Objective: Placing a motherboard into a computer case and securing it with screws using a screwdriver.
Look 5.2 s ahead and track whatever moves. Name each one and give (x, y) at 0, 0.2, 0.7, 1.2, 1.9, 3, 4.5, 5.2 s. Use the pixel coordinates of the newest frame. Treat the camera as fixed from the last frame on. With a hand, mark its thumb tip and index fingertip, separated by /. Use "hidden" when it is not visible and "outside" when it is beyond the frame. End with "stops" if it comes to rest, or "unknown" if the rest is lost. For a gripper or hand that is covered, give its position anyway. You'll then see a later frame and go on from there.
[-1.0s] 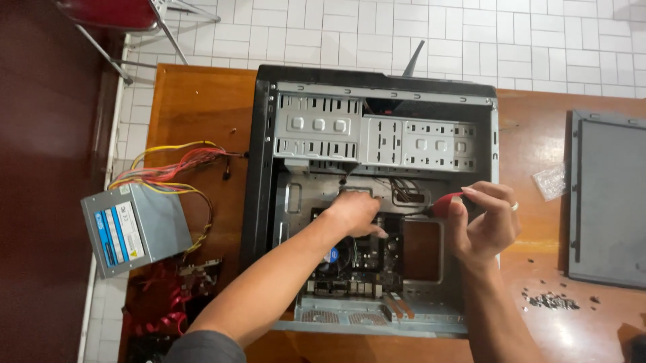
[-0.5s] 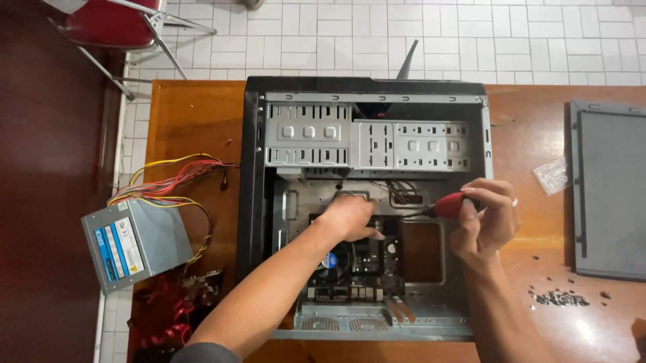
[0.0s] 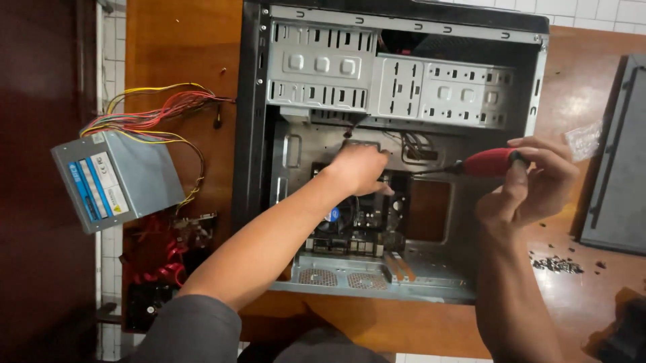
red-handled screwdriver: (480, 163) (479, 160) (480, 156) (477, 153) (474, 161) (472, 152) (485, 149) (481, 149)
right hand: (523, 160)/(527, 160) (513, 158)/(524, 155) (502, 150)/(530, 155) (504, 150)/(526, 151) (519, 157)/(520, 143) (502, 147)/(514, 142) (526, 150)/(534, 137) (513, 145)/(522, 137)

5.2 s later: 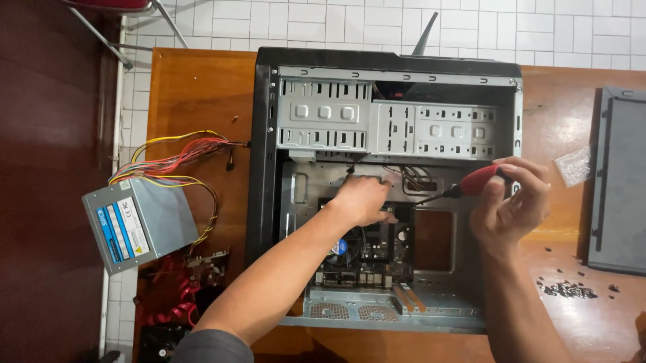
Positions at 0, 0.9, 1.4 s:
left hand: (394, 222)/(378, 195) (394, 226)/(375, 203) (394, 239)/(378, 206)
right hand: (500, 178)/(507, 171) (510, 181)/(521, 178) (509, 187)/(505, 172)

